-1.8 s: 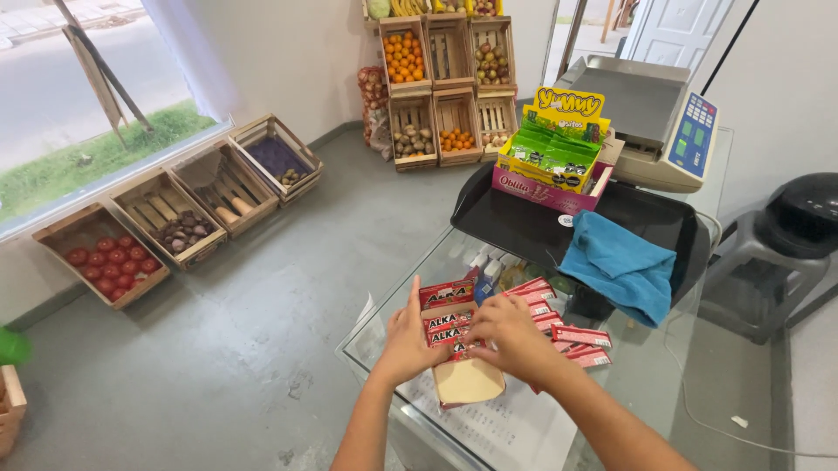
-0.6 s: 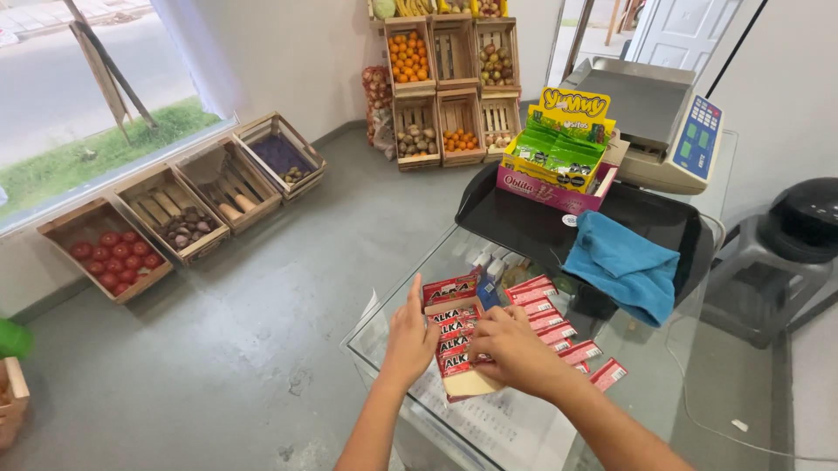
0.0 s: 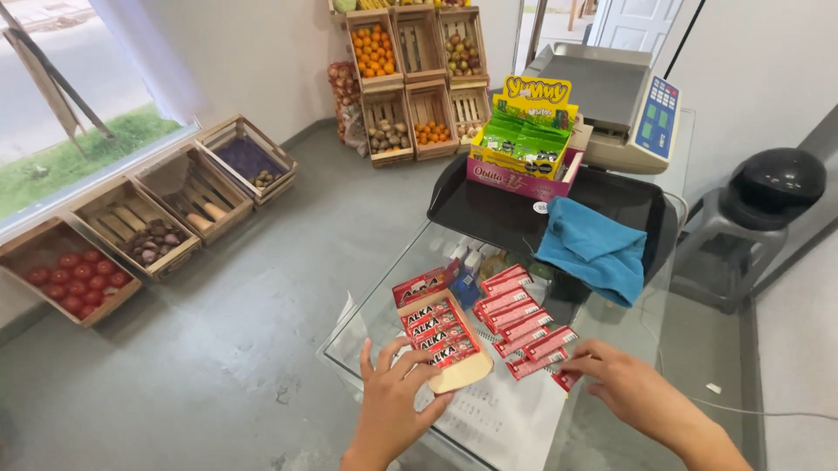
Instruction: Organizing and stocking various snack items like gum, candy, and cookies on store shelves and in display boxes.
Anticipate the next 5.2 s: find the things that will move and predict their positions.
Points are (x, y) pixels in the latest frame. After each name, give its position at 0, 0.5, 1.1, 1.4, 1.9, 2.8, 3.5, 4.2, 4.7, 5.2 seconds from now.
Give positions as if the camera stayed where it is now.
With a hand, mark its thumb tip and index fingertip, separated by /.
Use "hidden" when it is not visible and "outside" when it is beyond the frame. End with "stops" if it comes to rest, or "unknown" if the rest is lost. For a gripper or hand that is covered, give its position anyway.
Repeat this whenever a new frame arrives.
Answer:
red ALKA candy pack: (567, 377) (539, 380) (452, 373) stops
red ALKA candy pack: (526, 340) (526, 340) (526, 340) (526, 340) (512, 352) (432, 313) (426, 308) stops
red ALKA candy pack: (508, 285) (508, 285) (508, 285) (508, 285) (508, 285) (508, 285) (491, 295) (446, 290) (433, 327) (433, 324)
right hand: (594, 390)/(561, 373) (552, 389)/(520, 376) (461, 390)/(459, 383) (512, 334)/(500, 329) (530, 366)/(510, 350) (449, 313)/(444, 309) (494, 293)/(486, 295) (446, 326)/(454, 316) (451, 328)/(445, 331) (452, 331)/(445, 333)

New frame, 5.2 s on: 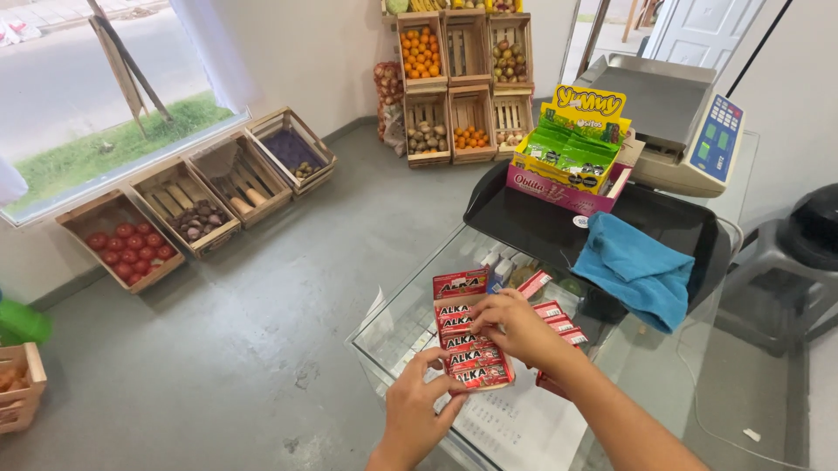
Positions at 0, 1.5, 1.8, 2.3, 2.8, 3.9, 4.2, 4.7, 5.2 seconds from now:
red ALKA candy pack: (533, 284) (500, 296) (465, 340) (465, 330) stops
red ALKA candy pack: (547, 310) (547, 310) (547, 310) (547, 310) (521, 300) (468, 351) (469, 344) stops
red ALKA candy pack: (557, 322) (557, 322) (557, 322) (557, 322) (557, 322) (557, 322) (557, 322) (516, 306) (474, 352)
left hand: (466, 394)/(461, 389) (464, 391)/(460, 385) (464, 391)/(461, 387) (464, 392)/(459, 382) (463, 389)/(458, 381) (462, 387)/(458, 382) (458, 382)/(455, 375) stops
right hand: (478, 333)/(471, 334) (507, 299)/(507, 282) (473, 334)/(468, 330) (520, 298)/(512, 288) (517, 297)/(507, 303) (474, 361)/(466, 351) (515, 313)/(516, 290) (501, 315)/(497, 310) (491, 350)/(492, 342)

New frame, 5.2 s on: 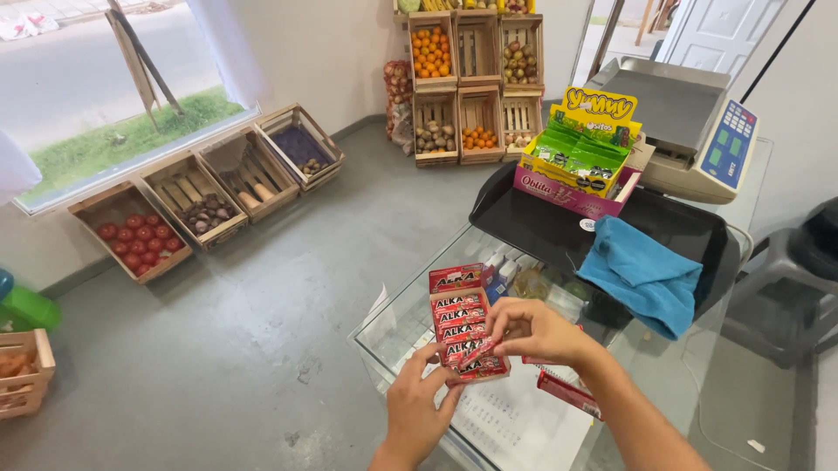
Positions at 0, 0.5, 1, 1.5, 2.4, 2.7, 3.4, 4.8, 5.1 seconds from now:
red ALKA candy pack: (547, 335) (547, 335) (535, 327) (534, 283) (456, 303) stops
red ALKA candy pack: hidden hidden (541, 335) (541, 335) (541, 335) (534, 333) (483, 310) (459, 318) (459, 318)
red ALKA candy pack: (537, 360) (537, 360) (537, 360) (537, 360) (537, 360) (537, 360) (537, 360) (519, 339) (524, 310)
right hand: (493, 351)/(495, 344) (499, 366)/(490, 366) (533, 342)/(524, 324) (520, 300)/(519, 280) (534, 326)/(529, 310) (543, 355)/(540, 334) (493, 311)/(497, 301) (512, 345)/(516, 337) (516, 324)/(517, 310)

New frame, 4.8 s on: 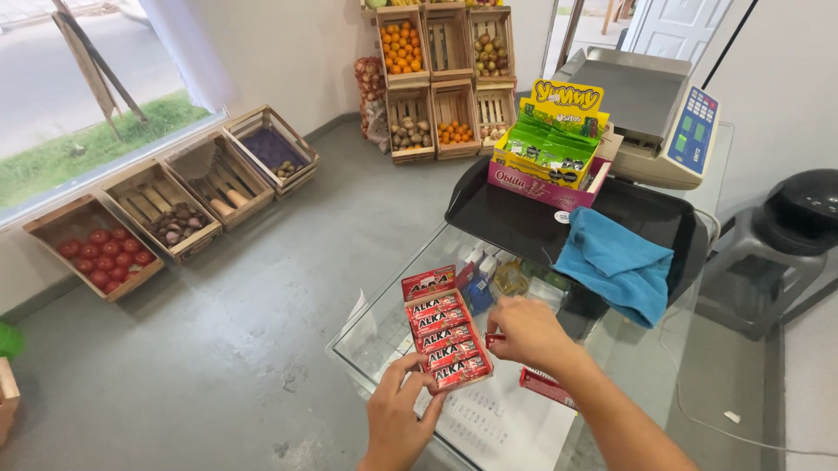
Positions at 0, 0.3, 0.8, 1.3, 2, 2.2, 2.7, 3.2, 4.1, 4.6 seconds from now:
red ALKA candy pack: (498, 341) (499, 313) (441, 340) stops
red ALKA candy pack: (523, 347) (523, 347) (523, 347) (523, 347) (473, 321) (445, 344) (447, 354) stops
red ALKA candy pack: (546, 387) (546, 387) (546, 387) (546, 387) (546, 387) (546, 387) (546, 387) (525, 387) (453, 375) (457, 375)
left hand: (443, 391)/(432, 388) (444, 391)/(432, 385) (442, 397)/(431, 393) (442, 394)/(430, 386) (444, 391)/(432, 385) (442, 391)/(432, 385) (441, 390)/(432, 387) (445, 394)/(434, 371) (445, 394)/(430, 368) (441, 396)/(430, 389)
right hand: (493, 345)/(496, 336) (494, 324)/(495, 310) (463, 346)/(451, 344) (513, 314)/(507, 303) (487, 316)/(484, 301) (461, 348)/(466, 338) (459, 364)/(453, 353) (531, 390)/(528, 370) (473, 380)/(471, 371) (474, 384)/(469, 346)

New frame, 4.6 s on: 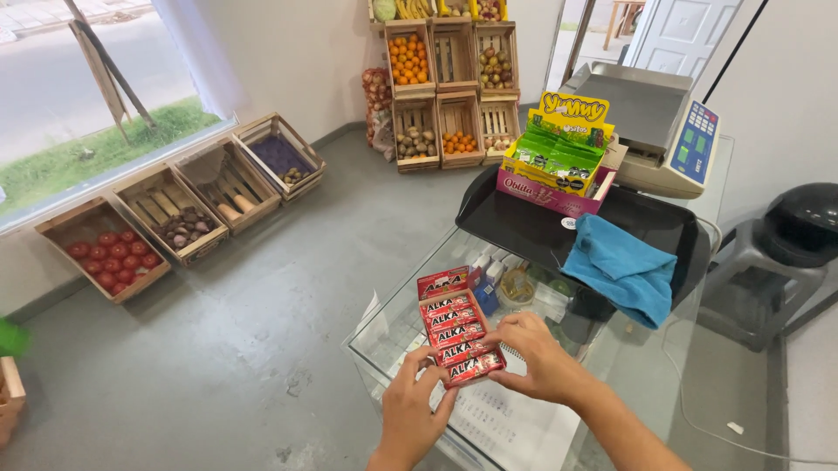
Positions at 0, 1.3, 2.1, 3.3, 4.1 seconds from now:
red ALKA display box: (460, 330) (460, 328) (464, 331) (370, 454) outside
left hand: (456, 389)/(446, 382) (454, 389)/(448, 378) (466, 392)/(422, 336) outside/(319, 468) outside
right hand: (488, 378)/(483, 342) (493, 358)/(496, 357) (504, 337)/(506, 310) (428, 464)/(419, 424) outside

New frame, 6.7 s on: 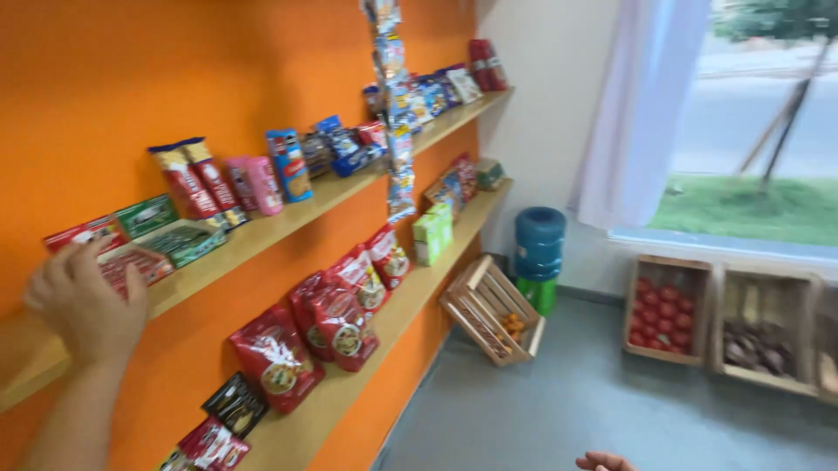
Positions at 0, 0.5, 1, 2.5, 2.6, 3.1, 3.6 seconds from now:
left hand: (129, 267)/(99, 248) (420, 434)/(428, 427) outside unknown

